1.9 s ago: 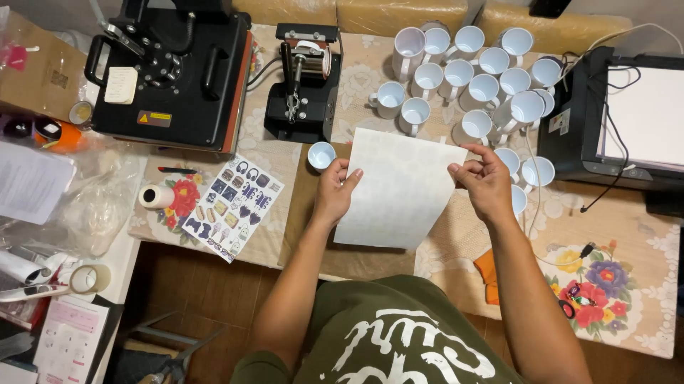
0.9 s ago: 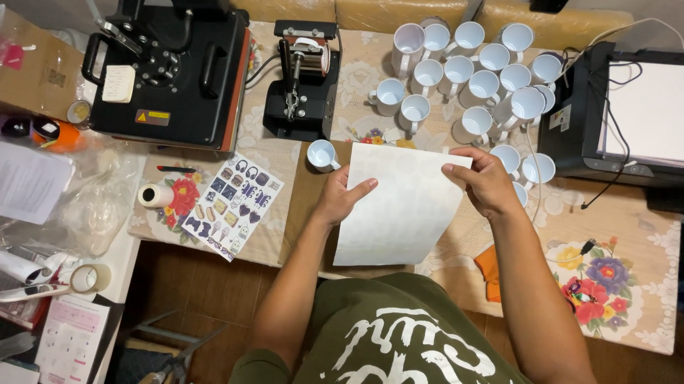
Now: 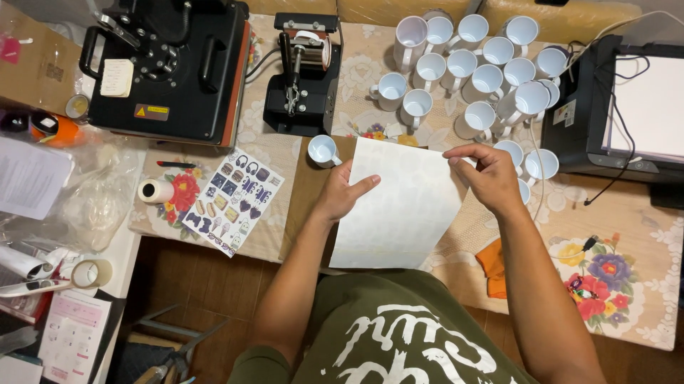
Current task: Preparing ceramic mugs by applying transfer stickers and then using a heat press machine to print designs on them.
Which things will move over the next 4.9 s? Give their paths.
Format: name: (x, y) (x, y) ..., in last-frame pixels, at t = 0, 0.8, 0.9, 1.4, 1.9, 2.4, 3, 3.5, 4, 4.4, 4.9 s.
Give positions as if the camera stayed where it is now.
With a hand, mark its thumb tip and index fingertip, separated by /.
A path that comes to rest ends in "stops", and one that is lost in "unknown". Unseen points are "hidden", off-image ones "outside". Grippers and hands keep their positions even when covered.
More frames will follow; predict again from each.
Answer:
white transfer paper sheet: (395, 204) (393, 201) (393, 199) (395, 197) (393, 197) (393, 193) (374, 160) (363, 142) (389, 140) (389, 142) (395, 137)
left hand: (381, 174)/(375, 173) (381, 176)/(373, 183) (381, 176)/(372, 183) (382, 175)/(373, 182) (380, 175)/(372, 181) (373, 162)/(367, 168) (324, 140)/(322, 140) (305, 141)/(301, 136) (308, 155)/(311, 156) (306, 161)/(311, 160) (322, 172)/(321, 156)
right hand: (453, 162)/(449, 153) (450, 164)/(457, 148) (450, 162)/(457, 147) (445, 160)/(460, 140) (442, 161)/(458, 140) (445, 164)/(458, 143) (433, 189)/(438, 184) (421, 189)/(424, 181) (457, 154)/(462, 145) (459, 151)/(467, 137) (460, 158)/(477, 124)

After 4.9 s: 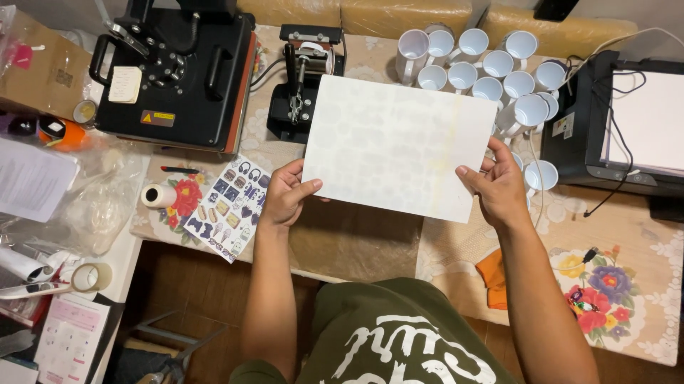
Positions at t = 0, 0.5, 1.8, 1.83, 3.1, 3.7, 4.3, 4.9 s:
white transfer paper sheet: (398, 148) (396, 151) (397, 152) (397, 152) (379, 214) (371, 233) stops
left hand: (325, 181)/(324, 166) (311, 164)/(314, 169) (310, 169)/(311, 177) (311, 170)/(312, 177) (332, 205)/(329, 203) (335, 227)/(327, 223) (336, 228)/(325, 223) (331, 224)/(327, 220)
right hand: (461, 170)/(478, 137) (461, 172)/(477, 138) (463, 172)/(478, 138) (463, 172)/(479, 139) (424, 222)/(430, 211) (448, 201)/(448, 197) (444, 186)/(447, 184) (444, 182)/(447, 180)

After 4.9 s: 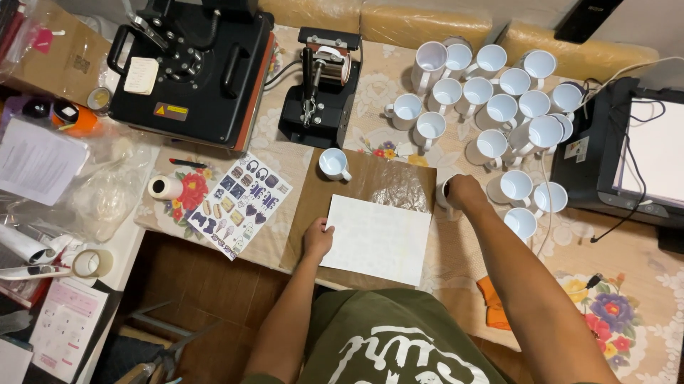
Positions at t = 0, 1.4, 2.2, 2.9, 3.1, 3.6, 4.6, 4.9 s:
small strip of white tape: hidden (423, 197) (408, 196) (411, 201) stops
left hand: (334, 228)/(330, 223) (422, 206)/(415, 192) (398, 197)/(400, 192) (404, 199)/(405, 187) (406, 202)/(408, 186) (408, 206)/(409, 186) (408, 204)/(405, 179) (408, 205)/(405, 179)
right hand: (450, 194)/(454, 193) (431, 195)/(430, 190) (420, 195)/(417, 190) (420, 201)/(418, 193) (421, 201)/(419, 193) (422, 203)/(420, 197) stops

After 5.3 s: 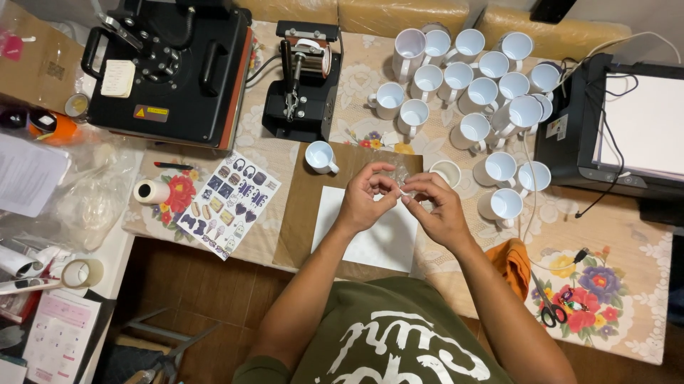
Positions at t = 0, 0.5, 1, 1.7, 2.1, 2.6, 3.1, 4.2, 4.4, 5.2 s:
white transfer paper sheet: (366, 229) (366, 229) (366, 229) (366, 229) (367, 230) (368, 230) (368, 229) (370, 213) stops
small strip of white tape: (402, 192) (412, 192) (410, 202) (510, 211) (460, 212) (408, 228) (413, 227) (395, 188) (391, 181) (395, 182)
left hand: (398, 195)/(394, 168) (397, 196)/(397, 169) (402, 202)/(404, 174) (381, 204)/(380, 185) (338, 209)/(320, 202) (337, 213)/(314, 208) (338, 210)/(332, 206) (357, 199)/(366, 186) (358, 197)/(365, 184) (353, 196)/(359, 183)
right hand: (403, 198)/(402, 188) (431, 181)/(428, 177) (415, 212)/(413, 211) (513, 204)/(513, 201) (465, 205)/(465, 202) (405, 218)/(408, 222) (411, 217)/(413, 219) (390, 176)/(391, 169) (392, 179)/(393, 172) (396, 181)/(392, 170)

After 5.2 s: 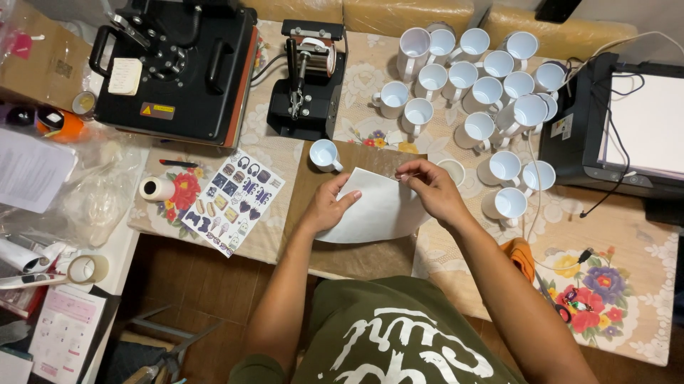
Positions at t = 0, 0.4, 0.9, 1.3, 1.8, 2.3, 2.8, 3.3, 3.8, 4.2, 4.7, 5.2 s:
left hand: (359, 194)/(364, 180) (365, 196)/(373, 184) (366, 193)/(372, 180) (366, 194)/(373, 181) (367, 196)/(373, 184) (370, 199)/(377, 188) (373, 199)/(381, 189) (371, 199)/(381, 190) (367, 195)/(377, 185) (365, 195)/(373, 186) (343, 186)/(348, 179) (321, 183)/(329, 185)
right hand: (402, 178)/(398, 167) (403, 174)/(399, 165) (399, 175)/(398, 168) (404, 176)/(400, 169) (413, 176)/(403, 166) (406, 188)/(403, 167) (398, 199)/(399, 170) (393, 195)/(384, 176) (399, 187)/(401, 167) (402, 189)/(409, 159) (426, 202)/(427, 194) (428, 206)/(434, 190)

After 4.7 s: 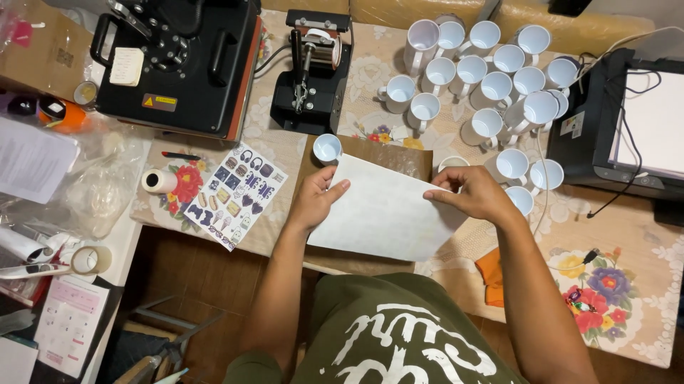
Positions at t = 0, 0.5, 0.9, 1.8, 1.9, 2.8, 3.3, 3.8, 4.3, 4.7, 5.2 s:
white transfer paper sheet: (385, 209) (387, 215) (373, 232) stops
small strip of white tape: hidden hidden hidden hidden hidden (396, 188) (406, 193) stops
left hand: (347, 181)/(352, 173) (324, 177)/(333, 179) (328, 202)/(324, 203) (338, 217)/(323, 204) (349, 215)/(336, 202) (388, 197)/(386, 188) (401, 199)/(403, 196) stops
right hand: (431, 198)/(432, 190) (433, 203)/(438, 186) (414, 226)/(420, 217) (415, 199)/(412, 199) (418, 200)/(414, 199) (404, 193)/(400, 182) (418, 191)/(410, 186) (419, 191)/(408, 188) (411, 198)/(406, 195) (413, 198)/(407, 199) (414, 200)/(407, 203)

